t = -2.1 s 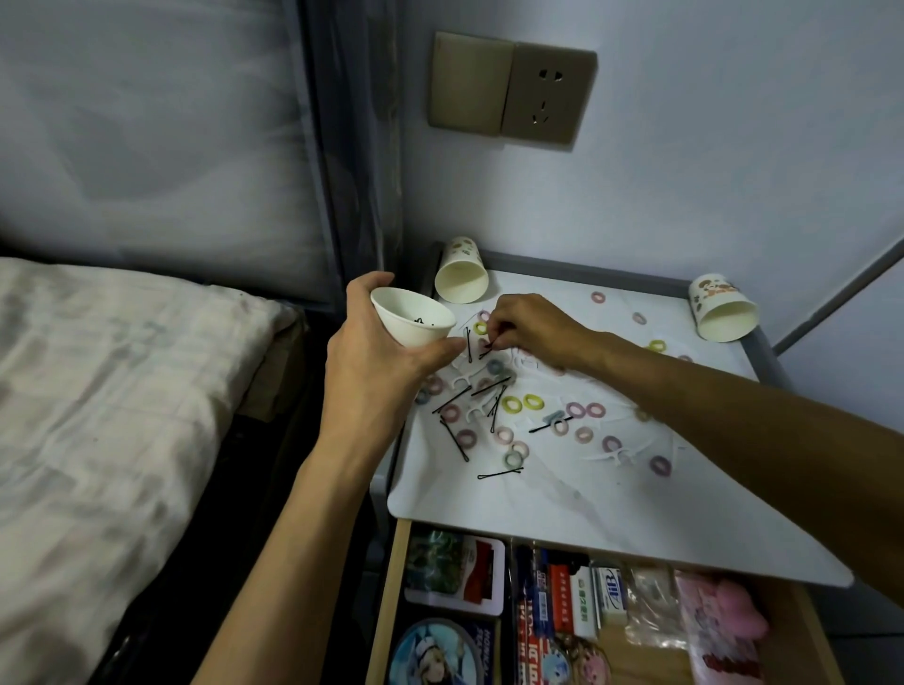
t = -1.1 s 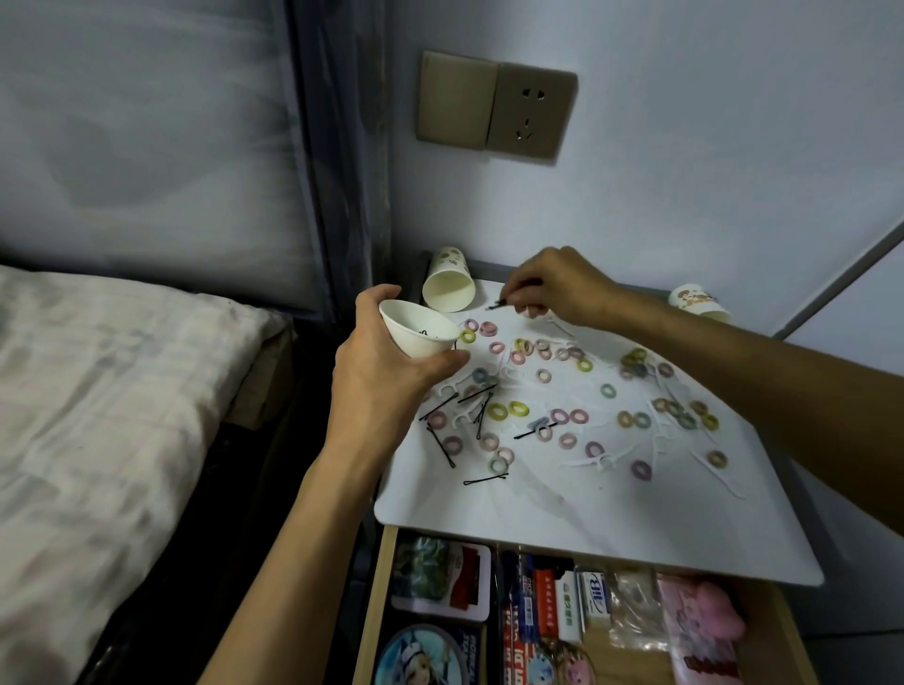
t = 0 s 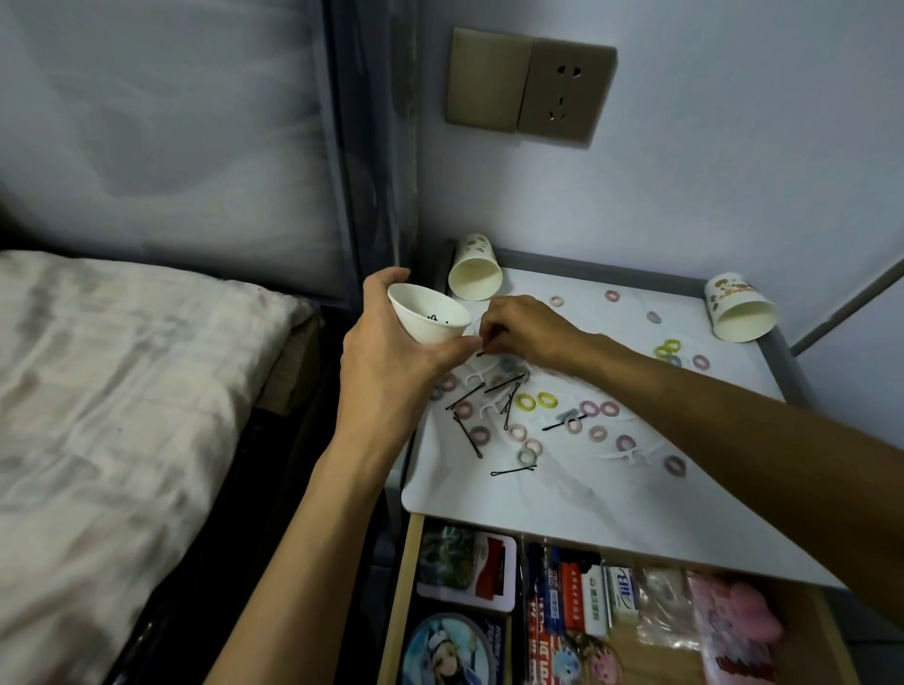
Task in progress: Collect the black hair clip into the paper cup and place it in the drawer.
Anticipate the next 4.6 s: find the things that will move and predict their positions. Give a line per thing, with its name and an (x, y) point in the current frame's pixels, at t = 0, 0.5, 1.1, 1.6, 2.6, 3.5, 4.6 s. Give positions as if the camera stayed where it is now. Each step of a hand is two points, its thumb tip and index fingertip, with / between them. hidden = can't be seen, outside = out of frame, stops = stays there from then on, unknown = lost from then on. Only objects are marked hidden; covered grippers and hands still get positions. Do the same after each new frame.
white paper cup: (429, 315) (433, 314) (439, 314) (440, 314) (443, 313) (448, 320) (470, 332)
black bobby pin: (504, 383) (504, 383) (499, 359) (502, 326) hidden hidden hidden
black bobby pin: (508, 405) (508, 405) (508, 405) (508, 405) (507, 414) (525, 288) hidden
left hand: (480, 336)/(408, 265) (483, 334)/(412, 267) (488, 336)/(417, 267) (489, 337)/(419, 268) (493, 336)/(422, 269) (498, 347)/(430, 276) (520, 362)/(460, 286)
right hand: (491, 353)/(487, 348) (506, 366)/(494, 364) (507, 357)/(502, 358) (517, 331)/(504, 327) (508, 402)/(503, 404) (532, 295)/(520, 287) (560, 417)/(564, 418)

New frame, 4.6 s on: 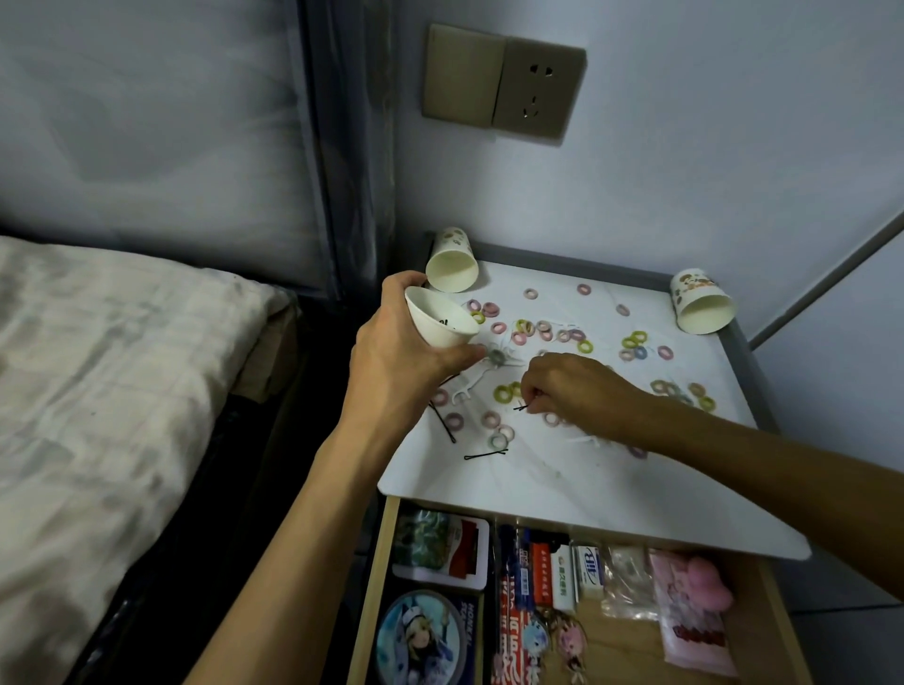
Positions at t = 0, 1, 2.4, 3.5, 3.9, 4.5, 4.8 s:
white paper cup: (442, 319) (436, 314) (376, 309) (323, 320) (324, 323) (334, 323) (316, 322)
black bobby pin: (521, 407) (513, 357) hidden hidden hidden hidden hidden
black bobby pin: (486, 453) (486, 453) (443, 417) (422, 424) (445, 332) hidden hidden
black bobby pin: (442, 422) (442, 422) (442, 422) (422, 431) (440, 340) hidden hidden
black bobby pin: (449, 379) (449, 379) (449, 379) (449, 379) (449, 379) (449, 379) (427, 383)
left hand: (490, 348)/(434, 275) (482, 341)/(424, 269) (434, 327)/(365, 261) (408, 330)/(332, 262) (407, 336)/(335, 266) (411, 349)/(348, 270) (402, 343)/(332, 268)
right hand: (532, 404)/(535, 404) (524, 355)/(525, 358) (448, 421)/(448, 417) (464, 417)/(449, 410) (456, 339)/(449, 343) (434, 325)/(425, 321) (442, 372)/(437, 381)

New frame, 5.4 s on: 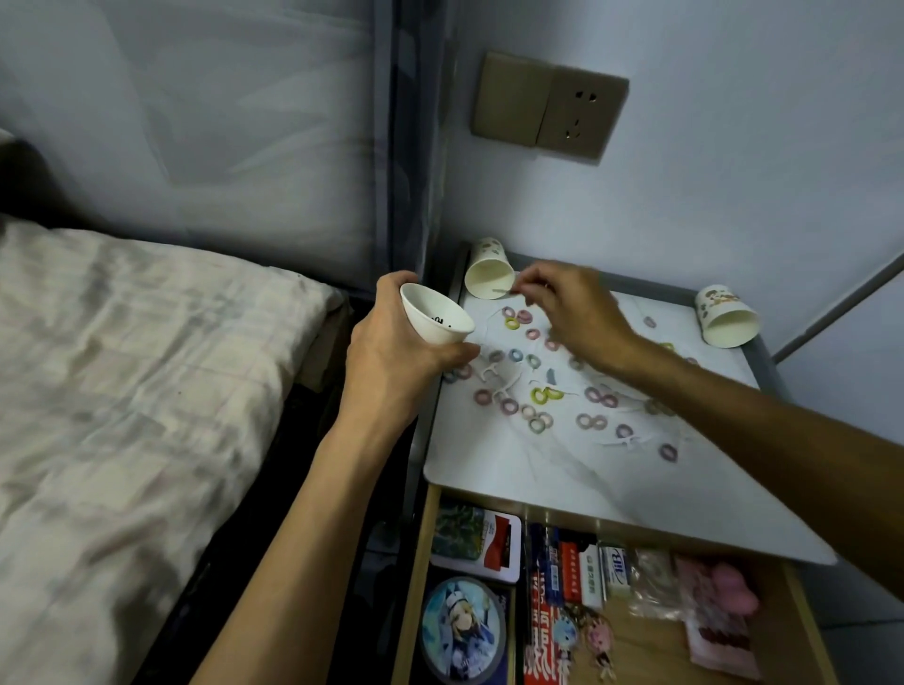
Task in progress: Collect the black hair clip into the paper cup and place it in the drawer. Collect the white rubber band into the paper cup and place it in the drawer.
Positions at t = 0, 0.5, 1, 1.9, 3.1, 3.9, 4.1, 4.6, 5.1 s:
white paper cup: (436, 315) (529, 355) (724, 555) outside outside stops
printed paper cup: (726, 316) (726, 316) (726, 316) (726, 316) (724, 305) (628, 471) (628, 470) (631, 469) (633, 457)
left hand: (479, 347)/(422, 278) (560, 408)/(525, 326) (752, 556)/(693, 472) outside (636, 429)/(624, 413) (672, 515)/(647, 413) (677, 517)/(651, 417) (678, 512)/(649, 415) (683, 501)/(654, 405)
right hand: (521, 284)/(512, 290) (554, 332)/(545, 321) (730, 522)/(704, 507) (882, 616)/(853, 598) (703, 330)/(718, 309) (729, 450)/(725, 435) (736, 454)/(737, 439) (732, 457)/(738, 452) (721, 454)/(728, 463)

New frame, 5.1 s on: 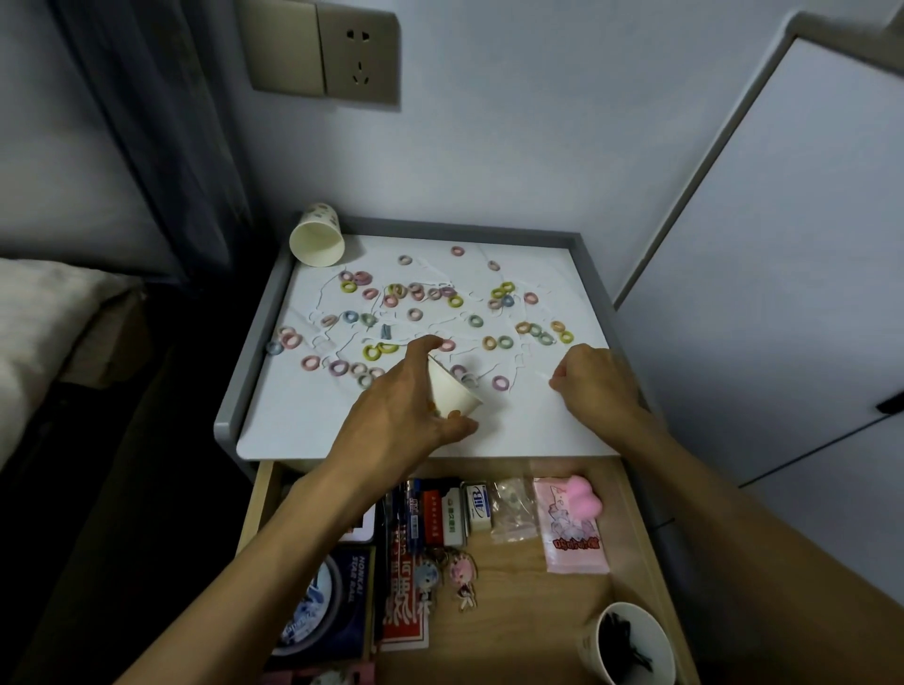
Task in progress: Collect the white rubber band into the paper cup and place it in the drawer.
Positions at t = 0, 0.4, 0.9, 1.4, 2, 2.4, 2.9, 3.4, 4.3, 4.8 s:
printed paper cup: (451, 390) (441, 385) (430, 384) (419, 374) (429, 384) (432, 384) (430, 386) (425, 382) (415, 360) (414, 359)
white floss pick: hidden hidden hidden (506, 335) (522, 366) (530, 372) (527, 369) (452, 370) hidden hidden
white floss pick: hidden hidden hidden hidden hidden hidden hidden hidden (549, 320) (515, 337)
left hand: (476, 419)/(444, 334) (474, 413)/(437, 326) (466, 410)/(425, 321) (459, 403)/(416, 314) (467, 412)/(428, 323) (470, 413)/(432, 324) (469, 417)/(433, 325) (461, 421)/(427, 315) (464, 399)/(419, 311) (463, 396)/(418, 310)
right hand: (552, 375)/(561, 382) (508, 362)/(535, 359) (526, 369)/(537, 370) (508, 328)/(519, 320) (524, 376)/(523, 362) (524, 375)/(532, 362) (529, 366)/(540, 366) (454, 381)/(437, 370) (531, 330)/(553, 311) (524, 340)/(521, 334)

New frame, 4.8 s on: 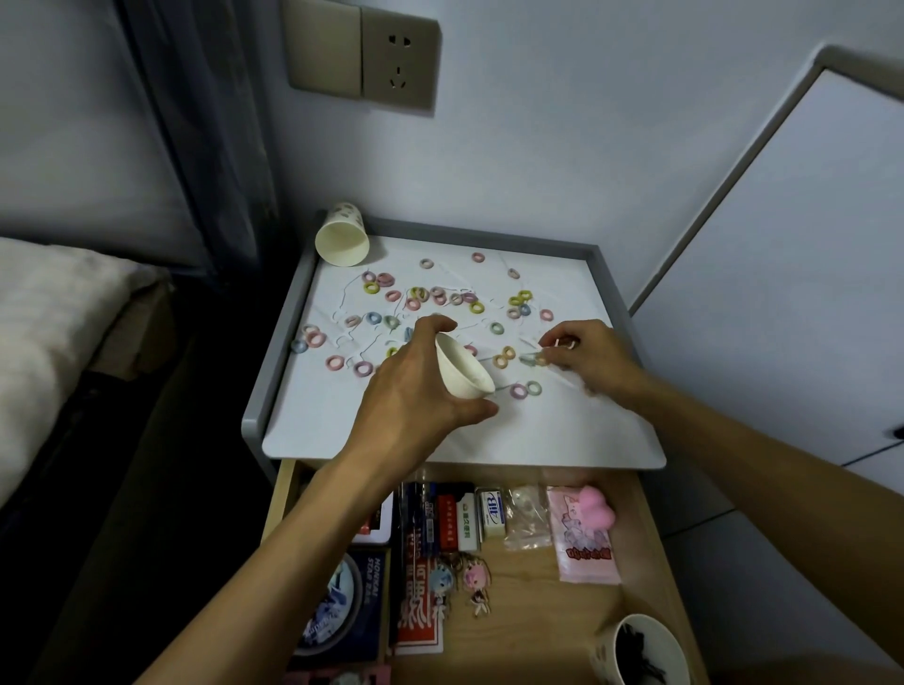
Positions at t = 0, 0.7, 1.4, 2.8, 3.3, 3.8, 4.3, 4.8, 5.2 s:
printed paper cup: (463, 367) (463, 364) (462, 364) (451, 359) (455, 359) (454, 350) (451, 350) stops
white floss pick: (537, 346) (559, 346) (551, 372) (507, 315) hidden hidden hidden hidden hidden
white floss pick: hidden hidden hidden hidden hidden (534, 326) (539, 333) (515, 313) (512, 321)
left hand: (498, 404)/(456, 317) (498, 401)/(454, 315) (498, 402)/(453, 313) (491, 395)/(443, 310) (495, 394)/(447, 311) (493, 383)/(445, 303) (490, 383)/(441, 304) stops
right hand: (546, 350)/(543, 344) (571, 345)/(564, 340) (551, 367)/(558, 363) (519, 318)/(506, 308) (511, 304)/(500, 300) (530, 324)/(554, 334) (546, 346)/(555, 342) (512, 312)/(527, 311) (509, 333)/(523, 325)

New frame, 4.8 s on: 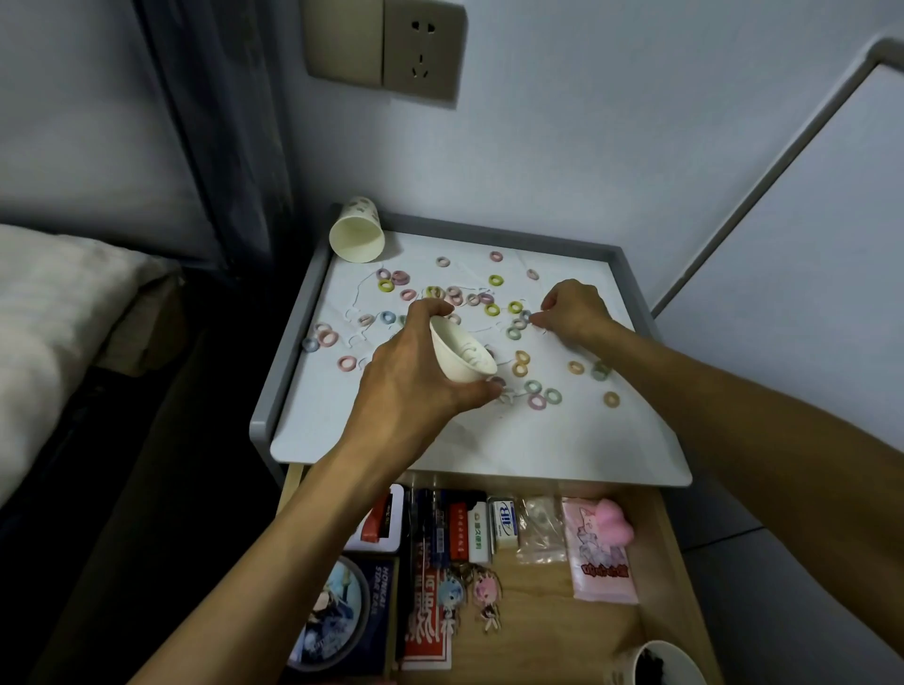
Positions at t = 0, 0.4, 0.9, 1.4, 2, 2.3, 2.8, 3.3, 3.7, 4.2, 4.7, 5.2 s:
printed paper cup: (462, 350) (466, 354) (464, 356) (460, 361) (428, 334) (421, 332) (413, 331) (427, 335) (428, 336) (442, 342) stops
white floss pick: (534, 316) (531, 324) (557, 318) (468, 358) hidden hidden hidden hidden hidden hidden hidden hidden
white floss pick: hidden hidden hidden hidden hidden hidden hidden hidden (544, 283) (529, 296) (494, 311) (506, 308)
left hand: (505, 384)/(454, 300) (510, 387)/(458, 304) (509, 391)/(457, 305) (502, 392)/(454, 310) (476, 368)/(418, 288) (468, 366)/(409, 286) (465, 366)/(403, 282) (476, 371)/(419, 289) (475, 368)/(421, 290) (488, 375)/(435, 296) stops
right hand: (531, 315)/(546, 314) (527, 336)/(542, 328) (560, 330)/(563, 324) (479, 356)/(451, 348) (534, 294)/(553, 300) (523, 306)/(520, 303) (513, 301)/(515, 285) (533, 308)/(540, 291) (559, 287)/(551, 276) (524, 297)/(531, 299) (484, 314)/(505, 312) (503, 315)/(511, 304)

